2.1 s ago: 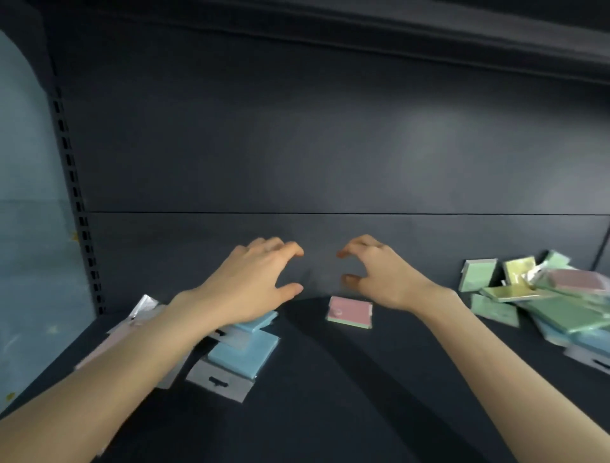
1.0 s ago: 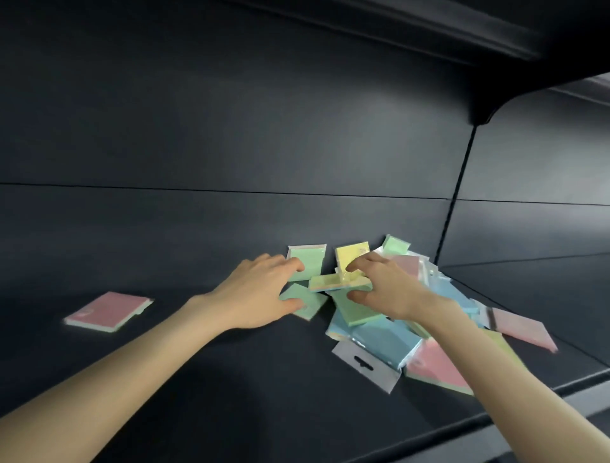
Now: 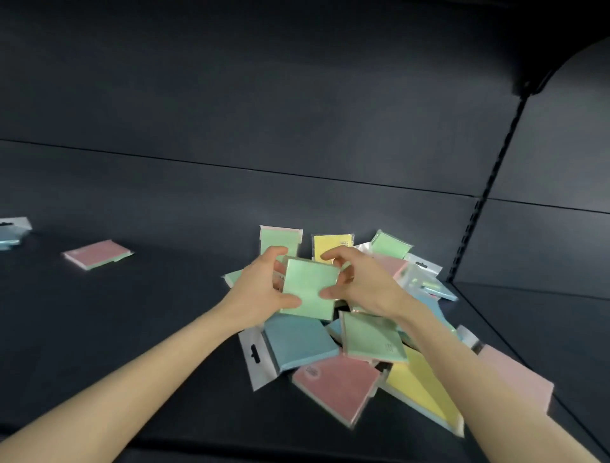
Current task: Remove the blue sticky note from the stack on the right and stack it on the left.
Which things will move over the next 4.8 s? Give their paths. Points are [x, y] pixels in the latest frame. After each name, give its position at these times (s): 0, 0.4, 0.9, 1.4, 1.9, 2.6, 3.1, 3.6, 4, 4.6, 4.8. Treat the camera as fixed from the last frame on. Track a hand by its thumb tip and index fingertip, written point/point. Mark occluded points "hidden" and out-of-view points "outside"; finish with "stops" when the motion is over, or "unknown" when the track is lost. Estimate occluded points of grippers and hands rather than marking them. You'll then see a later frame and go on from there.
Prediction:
green sticky note pack with hang tab: [310, 288] [345, 300] [338, 278] [113, 258] outside [31, 215] [44, 235] [44, 247] stops
blue sticky note pack with hang tab: [297, 342] [300, 339] [282, 325] [29, 296] outside outside outside outside outside stops
left hand: [303, 299]/[294, 250] [322, 335]/[312, 301] [297, 318]/[264, 306] [10, 282]/[16, 273] outside outside outside outside outside [45, 258]/[79, 213] [105, 273]/[138, 227]
right hand: [316, 292]/[318, 258] [346, 289]/[350, 278] [344, 265]/[344, 254] [129, 253]/[132, 241] outside [36, 209]/[55, 203] [46, 225]/[67, 226] [45, 237]/[70, 234] [22, 203]/[54, 184] [144, 273]/[176, 242] [192, 283]/[219, 250]

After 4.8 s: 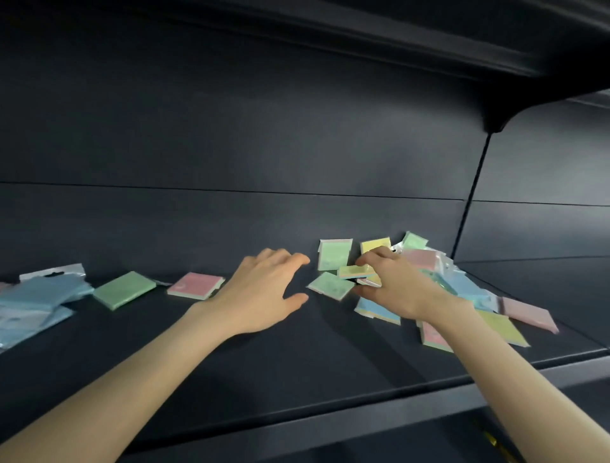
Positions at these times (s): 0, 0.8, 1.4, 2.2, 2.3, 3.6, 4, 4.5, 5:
green-topped multicolor note pad: [331, 285] [331, 285] [337, 275] [291, 285] [298, 287] [312, 291] stops
green-topped multicolor note pad: [334, 254] [334, 254] [335, 248] [305, 247] [310, 249] hidden [291, 274] stops
blue-topped multicolor note pad: [377, 310] [377, 310] [377, 310] [377, 310] [377, 310] [377, 310] [377, 310] [390, 305] [407, 300]
left hand: [315, 284]/[317, 247] [342, 279]/[327, 260] [345, 278]/[332, 252] [290, 277]/[273, 260] [298, 282]/[275, 263] [364, 262]/[358, 244] [401, 288]/[380, 270] [409, 307]/[379, 273] [419, 298]/[402, 296]
right hand: [353, 284]/[354, 258] [346, 254]/[343, 233] [341, 242]/[343, 237] [311, 235]/[310, 234] [315, 238]/[316, 234] [379, 258]/[374, 246] [414, 276]/[405, 264] [442, 298]/[429, 279] [447, 309]/[430, 287]

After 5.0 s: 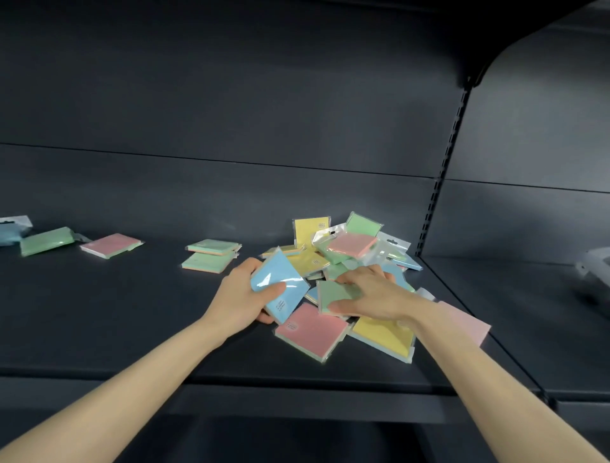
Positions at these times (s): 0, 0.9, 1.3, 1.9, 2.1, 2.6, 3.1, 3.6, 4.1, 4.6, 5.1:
blue-topped multicolor note pad: [279, 284] [259, 288] [151, 253] [132, 239] [153, 241] [166, 244] [167, 249] stops
green-topped multicolor note pad: [338, 297] [340, 297] [223, 244] [189, 234] [201, 238] [205, 250] stops
left hand: [283, 283]/[269, 278] [251, 280]/[246, 282] [143, 247]/[143, 242] [118, 233]/[123, 222] [141, 236]/[143, 226] [156, 239]/[151, 236] [156, 239]/[155, 237] [146, 215]/[157, 202] [216, 216]/[223, 191] [306, 239]/[306, 216] [348, 246]/[330, 239]
right hand: [329, 302]/[334, 275] [324, 300]/[326, 272] [196, 238]/[226, 208] [174, 220]/[195, 203] [186, 225]/[210, 207] [191, 241]/[210, 220] [194, 244]/[201, 232] [193, 230]/[206, 215] [260, 221]/[268, 200] [338, 238]/[338, 221] [355, 243]/[361, 229]

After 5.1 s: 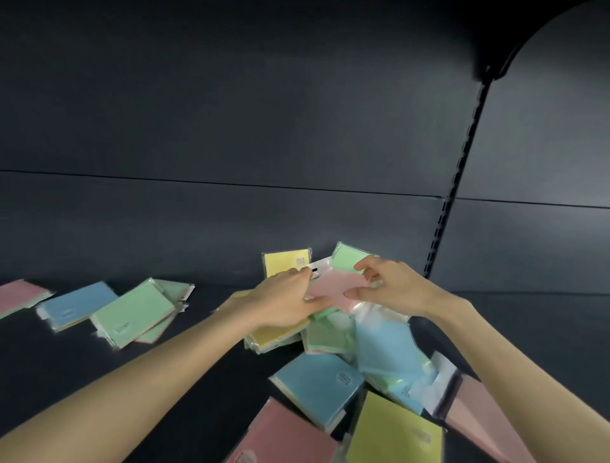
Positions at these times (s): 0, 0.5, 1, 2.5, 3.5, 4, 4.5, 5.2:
pink sticky note pack with hang tab: [337, 288] [365, 266] [370, 261] outside outside outside outside outside
green sticky note pack with hang tab: [316, 292] [325, 289] [327, 277] outside outside stops
left hand: [335, 297]/[310, 282] [346, 299]/[302, 275] [341, 287]/[310, 233] outside outside outside outside outside
right hand: [344, 290]/[352, 266] [370, 275]/[374, 253] [378, 275]/[383, 254] outside outside outside outside outside

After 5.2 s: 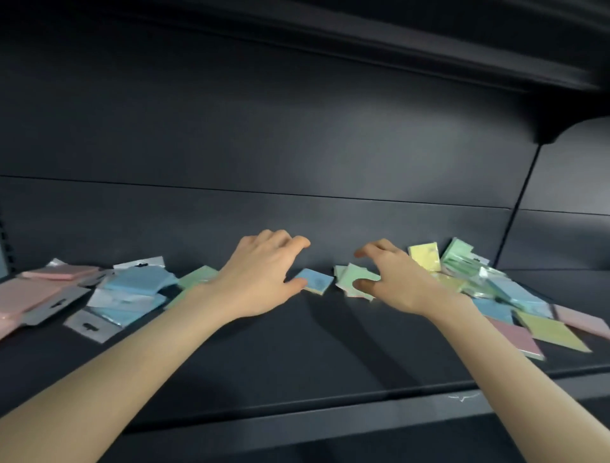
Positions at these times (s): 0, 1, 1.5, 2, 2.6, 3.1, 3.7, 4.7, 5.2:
blue-topped multicolor note pad: [493, 309] [493, 309] [493, 309] [496, 307] [510, 303] [475, 280] [333, 280] [317, 285] [317, 285]
blue sticky note pack with hang tab: [515, 292] [515, 292] [515, 292] [520, 289] [536, 281] [500, 269] [377, 263] [324, 250] [195, 249]
left hand: [312, 266]/[316, 230] [474, 266]/[458, 251] [514, 295]/[490, 287] [517, 309]/[486, 295] [510, 292]/[502, 281] [473, 265]/[461, 270] [324, 273]/[317, 263] [308, 253]/[301, 236] [175, 251]/[179, 240]
right hand: [351, 276]/[353, 248] [482, 267]/[474, 250] [512, 292]/[495, 271] [522, 298]/[503, 272] [528, 296]/[521, 267] [485, 273]/[478, 255] [370, 260]/[366, 250] [321, 244]/[316, 233] [202, 243]/[201, 228]

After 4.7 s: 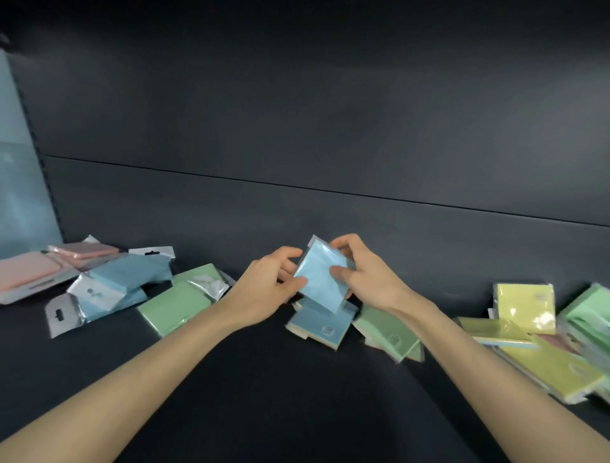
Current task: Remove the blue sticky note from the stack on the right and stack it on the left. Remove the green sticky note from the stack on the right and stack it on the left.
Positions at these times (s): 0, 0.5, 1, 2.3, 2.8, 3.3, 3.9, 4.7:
blue sticky note pack with hang tab: [322, 275] [151, 249] [101, 261] [63, 289] hidden hidden hidden hidden
left hand: [307, 274]/[306, 248] [145, 247]/[154, 235] [104, 256]/[108, 247] [387, 324]/[399, 266] [544, 333]/[543, 291] outside/[599, 324] outside/[609, 362] outside
right hand: [332, 263]/[328, 247] [181, 241]/[188, 222] [136, 253]/[145, 237] [441, 334]/[446, 286] [569, 336]/[567, 299] outside outside outside

